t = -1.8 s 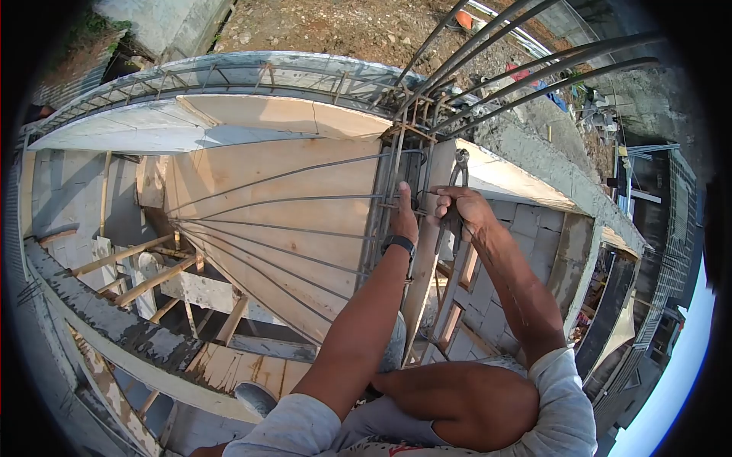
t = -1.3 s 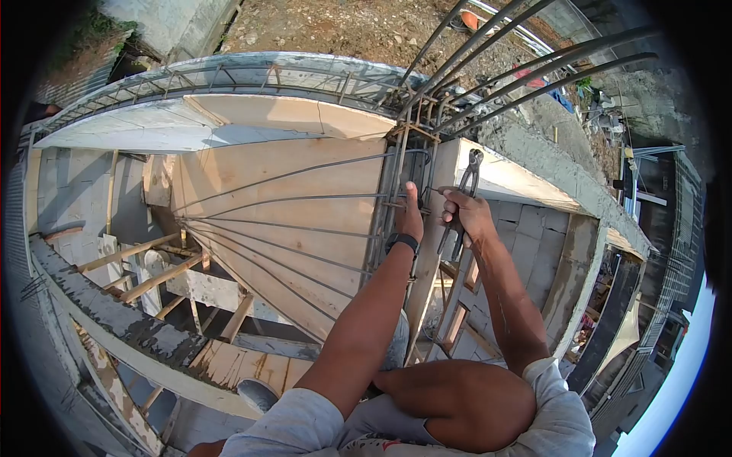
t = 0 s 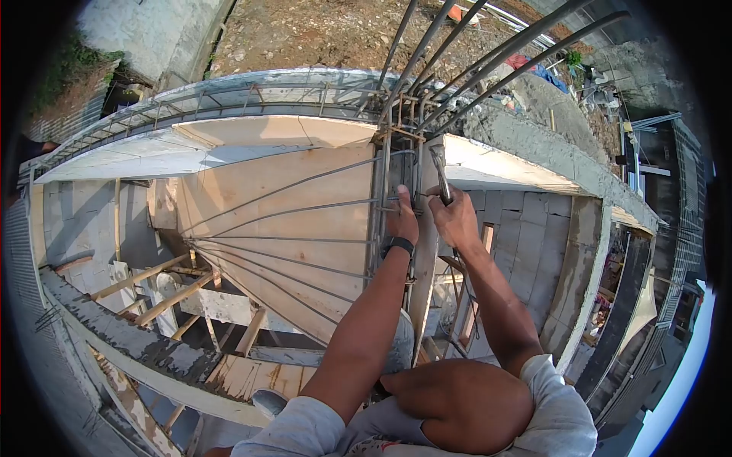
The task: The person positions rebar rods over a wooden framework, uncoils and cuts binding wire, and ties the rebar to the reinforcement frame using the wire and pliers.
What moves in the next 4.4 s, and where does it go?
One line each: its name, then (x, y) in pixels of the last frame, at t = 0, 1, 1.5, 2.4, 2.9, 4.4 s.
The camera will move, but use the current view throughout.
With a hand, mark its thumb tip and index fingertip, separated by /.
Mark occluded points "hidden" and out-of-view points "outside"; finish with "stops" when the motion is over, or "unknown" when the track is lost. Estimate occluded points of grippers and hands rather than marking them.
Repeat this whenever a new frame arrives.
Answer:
steel pincer pliers: (443, 183) (441, 203) (437, 204) (423, 201) (429, 193) (449, 190)
thin binding wire: (421, 197) (420, 219) (414, 213) (410, 213) (410, 212) (423, 198)
left hand: (401, 188)/(400, 197) (403, 188)/(399, 200) (381, 192)/(417, 199) (390, 210)/(407, 203) (395, 208)/(396, 199) (407, 198)/(403, 191)
right hand: (436, 197)/(433, 197) (425, 217)/(424, 215) (426, 218)/(422, 212) (419, 218)/(425, 208) (422, 212)/(423, 212) (435, 192)/(432, 203)

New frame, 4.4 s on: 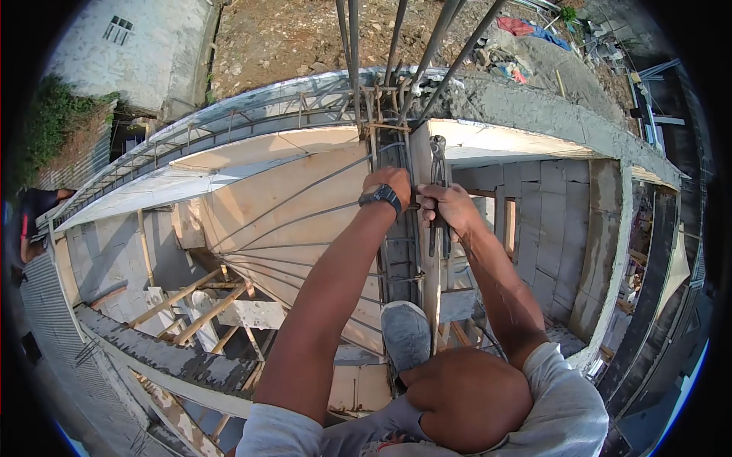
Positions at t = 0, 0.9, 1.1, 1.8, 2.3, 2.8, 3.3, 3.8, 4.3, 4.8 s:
steel pincer pliers: (438, 181) (424, 193) (436, 191) (497, 112) (513, 37) (474, 25) (464, 26) (454, 259) (432, 209) (395, 174)
thin binding wire: (415, 192) (403, 205) (406, 203) (382, 256) (352, 274) (353, 267) (345, 278) (352, 281) hidden hidden
left hand: (401, 193)/(397, 186) (396, 198)/(398, 191) (398, 193)/(398, 187) (400, 190)/(399, 187) (394, 198)/(399, 192) (392, 196)/(398, 189) (392, 195)/(394, 192) (381, 190)/(388, 195) (385, 194)/(387, 195) (381, 189)/(392, 170)
right hand: (422, 185)/(422, 197) (413, 207)/(416, 215) (422, 203)/(422, 214) (484, 105)/(468, 105) (486, 32)/(471, 39) (437, 32)/(443, 36) (439, 41)/(447, 39) (440, 281)/(435, 268) (463, 233)/(442, 202) (415, 173)/(390, 157)

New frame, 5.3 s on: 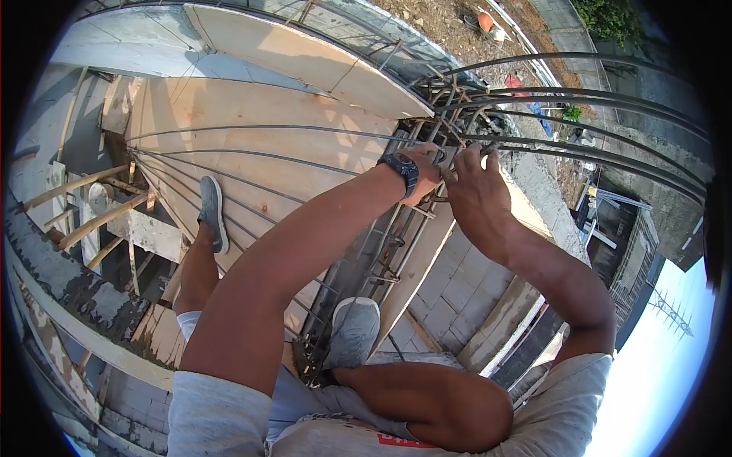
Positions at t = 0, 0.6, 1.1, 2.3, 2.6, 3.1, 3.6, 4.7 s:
steel pincer pliers: (454, 174) (446, 177) (433, 190) (426, 180) (428, 177) (435, 179) (432, 194) (424, 188)
thin binding wire: hidden hidden (415, 193) (370, 95) (379, 104) (463, 155) (479, 129) (409, 192)
left hand: (416, 192)/(422, 182) (418, 189)/(424, 181) (381, 207)/(392, 170) (409, 211)/(396, 177) (412, 216)/(407, 181) (411, 215)/(420, 185) (409, 212)/(419, 181) (412, 214)/(412, 182)
right hand: (463, 194)/(455, 166) (460, 192)/(459, 177) (467, 192)/(469, 185) (452, 167)/(456, 171) (456, 160)/(460, 164) (464, 163)/(467, 163) (438, 232)/(465, 227) (451, 197)/(445, 193)

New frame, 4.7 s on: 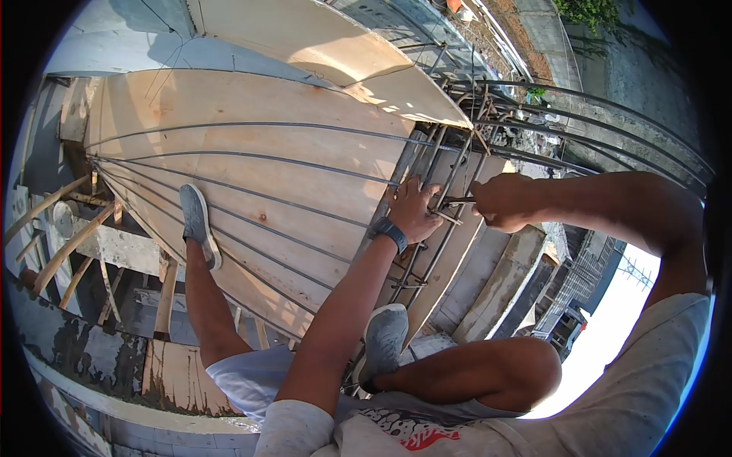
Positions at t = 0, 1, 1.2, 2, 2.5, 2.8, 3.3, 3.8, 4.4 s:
steel pincer pliers: (463, 201) (470, 200) (472, 200) (483, 204) (468, 198) (472, 196) (471, 203) (463, 200) (475, 211)
thin binding wire: (448, 205) (462, 205) (466, 205) (529, 230) (526, 225) (524, 223) (521, 219) (448, 209) (447, 210)
left hand: (439, 221)/(437, 188) (502, 184)/(498, 194) (480, 160)/(490, 183) (422, 211)/(418, 202) (463, 233)/(458, 213) (449, 222)/(449, 215) (412, 222)/(403, 214) (431, 232)/(413, 200) (433, 229)/(415, 198)
right hand: (493, 212)/(482, 206) (487, 231)/(483, 226) (492, 237)/(490, 217) (490, 223)/(501, 220) (489, 193)/(488, 182) (487, 203)/(493, 182) (485, 206)/(496, 201) (477, 194)/(483, 187) (478, 198)/(496, 217)

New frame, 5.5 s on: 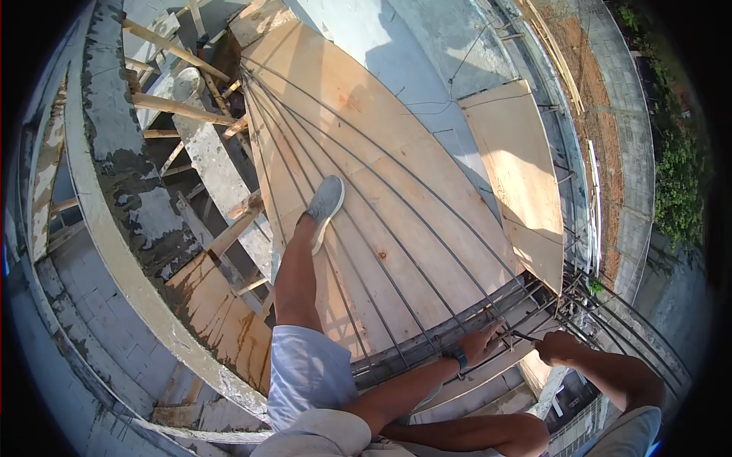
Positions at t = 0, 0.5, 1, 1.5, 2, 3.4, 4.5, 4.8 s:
steel pincer pliers: (526, 338) (530, 340) (533, 338) (539, 357) (527, 379) (544, 378) (546, 374) (558, 368)
thin binding wire: (510, 332) (522, 334) (522, 336) (525, 338) (507, 336) (537, 378) (566, 342) (531, 353)
left hand: (499, 342)/(501, 317) (501, 343)/(501, 320) (502, 343)/(504, 317) (504, 343)/(507, 317) (502, 341)/(505, 320) (552, 360)/(550, 360) (570, 337)/(571, 334) (549, 342)/(548, 331)
right hand: (533, 347)/(545, 349) (541, 360)/(547, 353) (546, 350)/(551, 351) (537, 374)/(539, 379) (511, 402)/(510, 401) (525, 378)/(521, 361) (521, 382)/(526, 363) (542, 372)/(543, 366)

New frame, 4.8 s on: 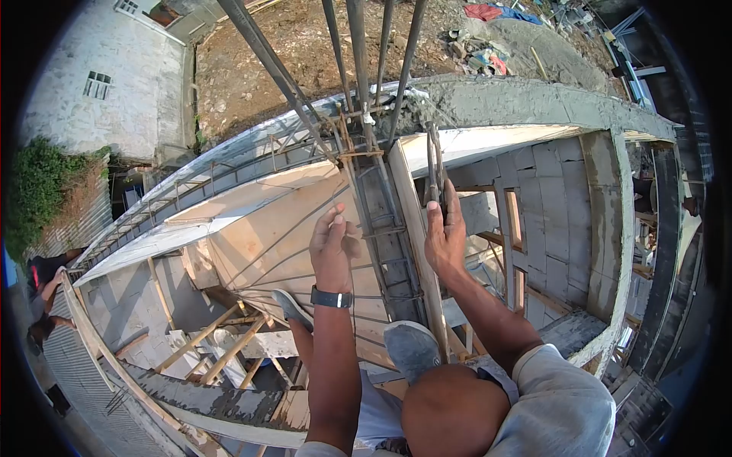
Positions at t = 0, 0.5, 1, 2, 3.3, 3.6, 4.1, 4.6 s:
steel pincer pliers: (435, 171) (437, 166) (485, 103) (477, 111) stops
thin binding wire: (349, 246) (379, 264) (375, 273) (375, 236) (360, 249) (380, 242) (380, 248) (382, 235)
left hand: (339, 218)/(340, 207) (370, 231)/(373, 222) (362, 235)/(362, 222) (329, 213)/(338, 203) (318, 212)/(325, 204) (330, 217)/(342, 213) (333, 221)/(344, 223) (352, 233)/(363, 236)
right hand: (433, 203)/(449, 182) (420, 192)/(440, 177) (481, 123)/(501, 108) (387, 249)/(392, 250) (378, 260)/(378, 275) (399, 251)/(398, 265) (401, 259)/(405, 257) (412, 233)/(411, 229)

